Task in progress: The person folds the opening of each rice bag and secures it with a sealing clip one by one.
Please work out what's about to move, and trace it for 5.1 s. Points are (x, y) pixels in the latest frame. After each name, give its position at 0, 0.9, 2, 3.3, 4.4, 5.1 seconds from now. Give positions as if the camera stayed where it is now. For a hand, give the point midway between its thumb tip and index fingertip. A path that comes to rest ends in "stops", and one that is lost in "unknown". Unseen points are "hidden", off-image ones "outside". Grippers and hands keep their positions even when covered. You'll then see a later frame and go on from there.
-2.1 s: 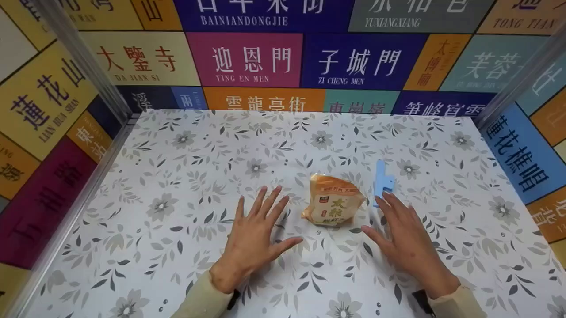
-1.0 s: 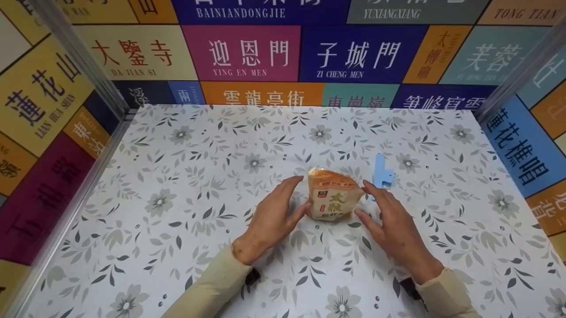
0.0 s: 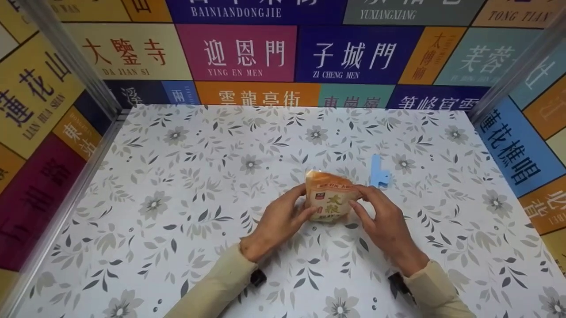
left hand: (321, 192) (319, 194) (330, 188) (335, 180) (345, 175) (345, 174)

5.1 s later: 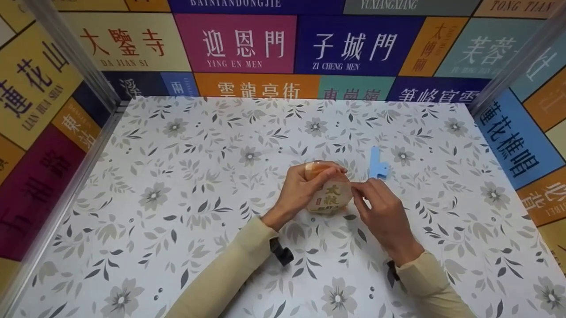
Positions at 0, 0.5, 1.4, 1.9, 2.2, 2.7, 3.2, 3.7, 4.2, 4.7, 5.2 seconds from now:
right hand: (357, 185) (354, 183) (354, 181) (354, 182) (354, 182) (351, 180) (349, 178) stops

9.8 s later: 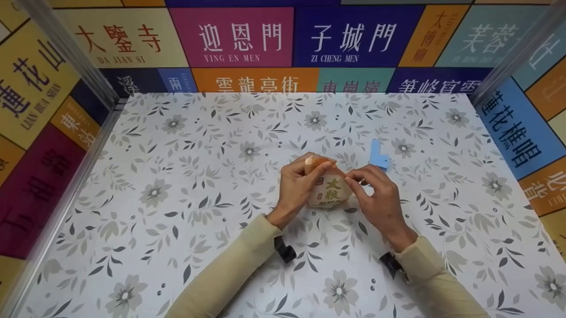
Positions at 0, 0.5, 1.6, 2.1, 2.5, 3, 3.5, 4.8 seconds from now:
right hand: (351, 174) (353, 177) (358, 181) (360, 183) (361, 183) (362, 184) (361, 184) (393, 156)

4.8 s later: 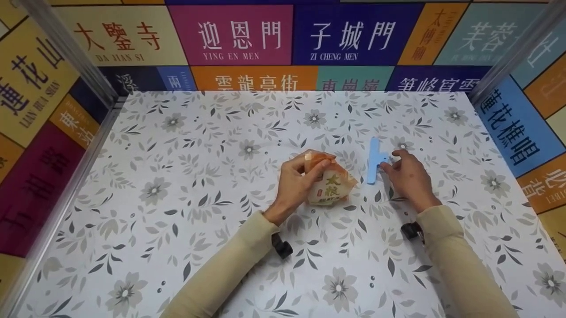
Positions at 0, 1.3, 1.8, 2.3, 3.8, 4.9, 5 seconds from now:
light blue sealing clip: (375, 160) (377, 166) (382, 178) (384, 178) (377, 178) (371, 190) (370, 192)
right hand: (392, 154) (390, 159) (392, 160) (395, 166) (391, 171) (385, 182) (384, 184)

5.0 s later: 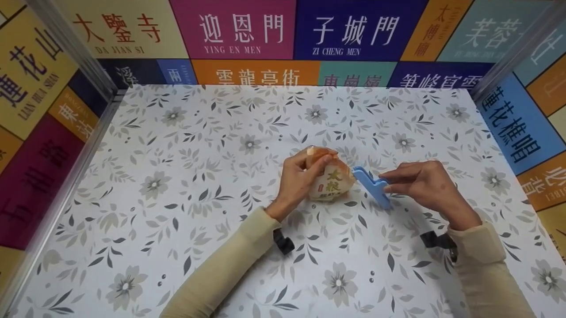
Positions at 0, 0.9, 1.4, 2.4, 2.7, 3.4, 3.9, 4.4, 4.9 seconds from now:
light blue sealing clip: (372, 187) (368, 186) (369, 184) (366, 183) (365, 183) (360, 180) stops
right hand: (385, 180) (380, 179) (379, 178) (376, 177) (375, 176) (371, 173) stops

